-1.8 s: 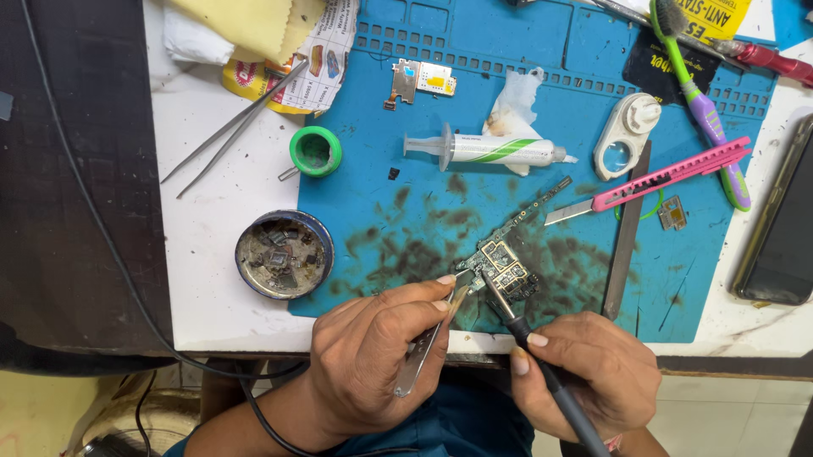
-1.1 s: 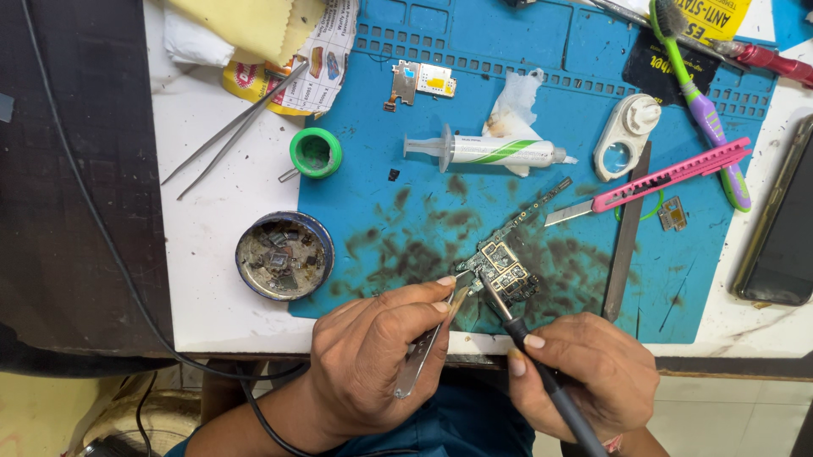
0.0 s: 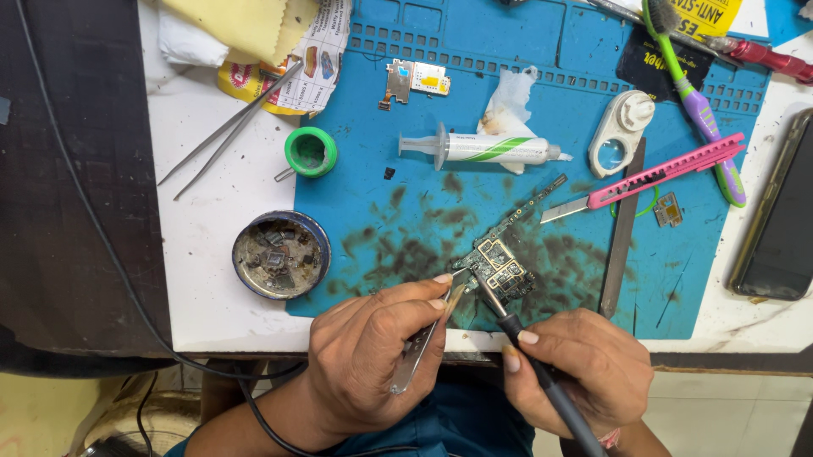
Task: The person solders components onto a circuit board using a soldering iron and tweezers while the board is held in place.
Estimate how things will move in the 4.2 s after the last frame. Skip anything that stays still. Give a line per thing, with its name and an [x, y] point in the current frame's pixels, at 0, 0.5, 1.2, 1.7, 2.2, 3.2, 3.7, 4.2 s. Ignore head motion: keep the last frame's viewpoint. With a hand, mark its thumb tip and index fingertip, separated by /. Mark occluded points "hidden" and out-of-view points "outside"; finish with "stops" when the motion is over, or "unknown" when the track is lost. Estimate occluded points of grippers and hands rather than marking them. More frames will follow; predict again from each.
soldering iron with dark handle: [533, 359] [535, 360] [535, 360] [559, 337] [563, 353] [586, 344] [554, 374] [542, 363]
curved-tip silver tweezers: [424, 331] [425, 330] [424, 331] [412, 333] [404, 322] [413, 346] [438, 347] [432, 347]
phone circuit board: [499, 264] [499, 264] [499, 264] [496, 269] [479, 293] [466, 276] [471, 264] [467, 256]
left hand: [447, 317]/[433, 303] [447, 319]/[432, 304] [445, 318]/[430, 303] [449, 316]/[420, 302] [439, 314]/[415, 299] [448, 327]/[425, 315] [441, 332]/[449, 317] [452, 317]/[444, 314]
right hand: [512, 336]/[533, 330] [513, 337]/[536, 332] [514, 338]/[534, 334] [478, 322]/[561, 275] [477, 318]/[565, 276] [558, 340]/[613, 271] [531, 340]/[562, 333] [522, 334]/[543, 333]

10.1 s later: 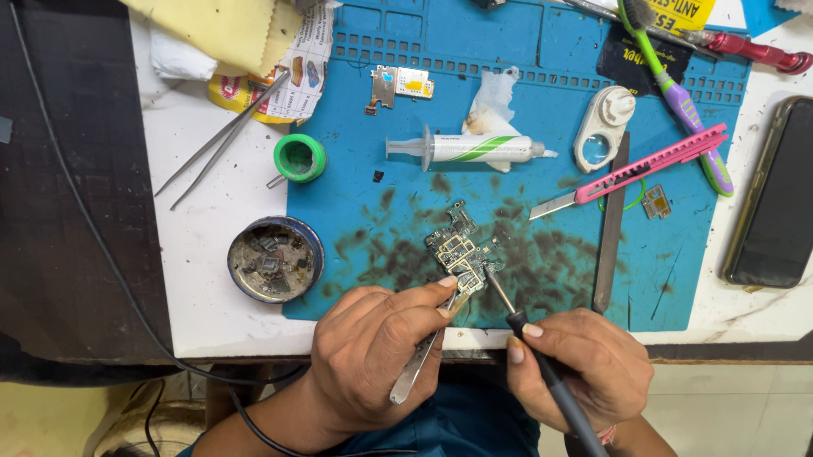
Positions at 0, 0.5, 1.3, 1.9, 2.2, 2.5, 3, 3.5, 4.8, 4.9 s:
soldering iron with dark handle: [537, 355] [534, 356] [537, 356] [539, 356] [536, 356] [533, 357] [533, 355] [536, 355] [546, 343] [534, 339]
curved-tip silver tweezers: [426, 344] [424, 342] [426, 342] [425, 342] [424, 342] [424, 344] [423, 343] [425, 343] [415, 346] [409, 348]
right hand: [516, 329]/[535, 326] [515, 327]/[533, 325] [514, 330]/[533, 324] [515, 328]/[536, 326] [516, 330]/[535, 325] [513, 330]/[533, 326] [512, 329]/[532, 324] [515, 327]/[532, 324] [505, 298]/[528, 269] [498, 294]/[518, 267]

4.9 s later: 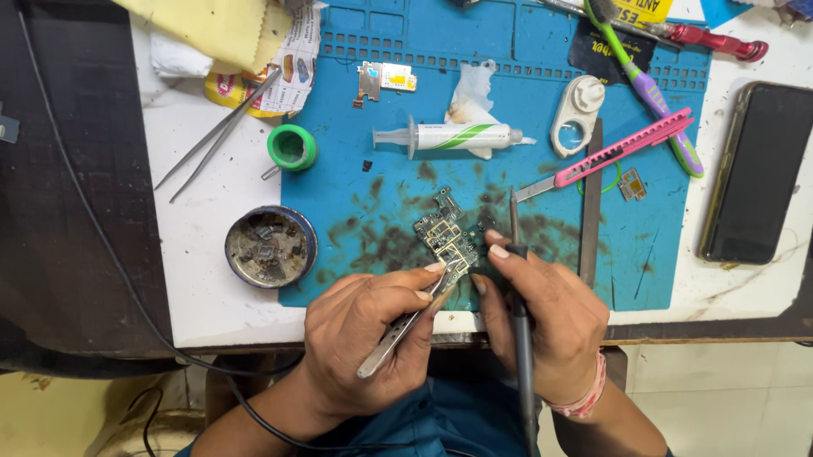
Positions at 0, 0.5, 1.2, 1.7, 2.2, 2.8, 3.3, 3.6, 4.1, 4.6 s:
soldering iron with dark handle: [521, 317] [520, 334] [528, 342] [534, 352] [527, 348] stops
curved-tip silver tweezers: [401, 325] [395, 322] [382, 315] [402, 330] stops
left hand: [437, 302]/[414, 294] [431, 308]/[407, 298] [421, 300]/[395, 295] [426, 308]/[414, 301] stops
right hand: [487, 278]/[503, 248] [474, 291]/[493, 269] [488, 319]/[508, 271] [504, 325]/[521, 314] [494, 324]/[513, 314] [494, 324]/[510, 314] stops

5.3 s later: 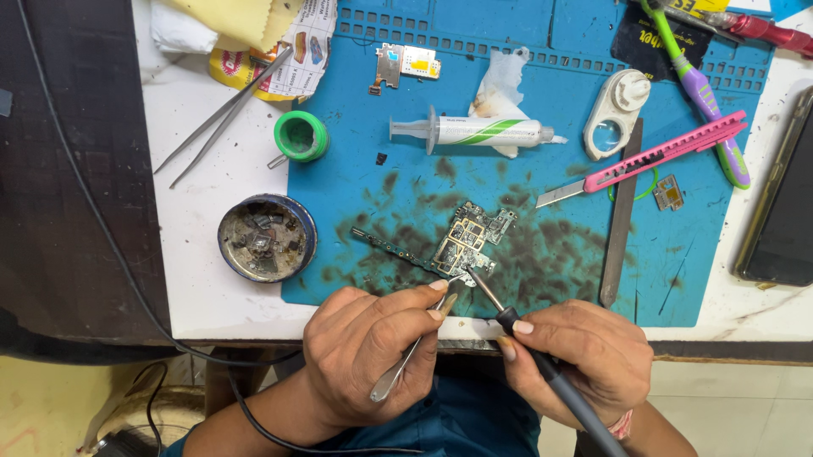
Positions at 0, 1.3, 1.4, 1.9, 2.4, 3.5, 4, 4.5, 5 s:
soldering iron with dark handle: [540, 358] [541, 360] [541, 361] [541, 362] [540, 362] [538, 361] [542, 363] [674, 422] [780, 357]
left hand: [443, 320]/[428, 311] [443, 320]/[429, 310] [443, 321]/[428, 310] [442, 318]/[427, 310] [442, 319]/[427, 309] [443, 316]/[429, 311] [444, 316]/[429, 308] [445, 311]/[435, 311] [449, 321]/[438, 324]
right hand: [505, 333]/[524, 320] [510, 334]/[530, 325] [509, 333]/[529, 325] [509, 333]/[527, 325] [508, 332]/[527, 324] [504, 333]/[524, 324] [508, 332]/[527, 322] [670, 386]/[674, 339] [738, 301]/outside

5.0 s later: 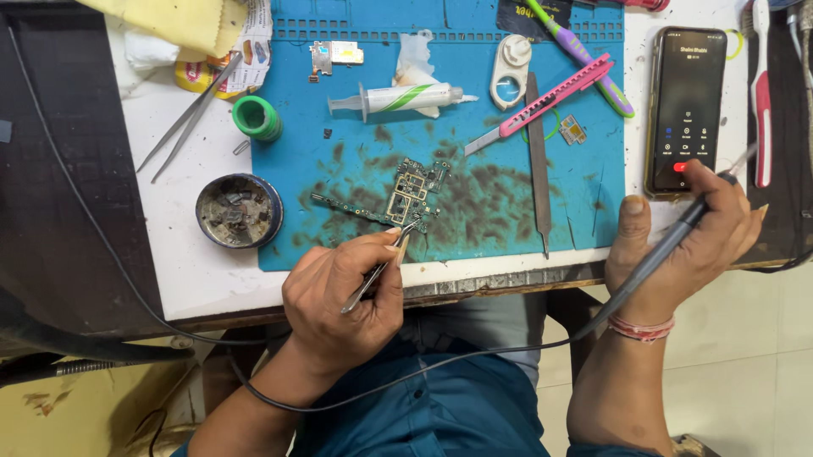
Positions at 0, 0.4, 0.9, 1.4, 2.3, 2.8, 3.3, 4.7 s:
soldering iron with dark handle: [673, 235] [692, 256] [463, 240] [455, 223] [473, 228] [468, 274] stops
curved-tip silver tweezers: [377, 269] [377, 268] [321, 275] [324, 275] [340, 268] [341, 267] [340, 266] [347, 288]
phone circuit board: [409, 194] [409, 194] [407, 191] [412, 188] [407, 197] [397, 189] [397, 189] [406, 227]
left hand: [397, 253]/[384, 248] [398, 253]/[382, 247] [361, 266]/[319, 252] [363, 267]/[323, 251] [368, 247]/[350, 237] [365, 246]/[347, 239] [365, 244]/[349, 235] [372, 275]/[353, 269]
right hand: [627, 195]/[699, 173] [645, 221]/[700, 220] [429, 246]/[440, 191] [405, 230]/[434, 173] [422, 240]/[456, 178] [437, 253]/[451, 235] [427, 255]/[438, 239] [424, 265]/[438, 223]

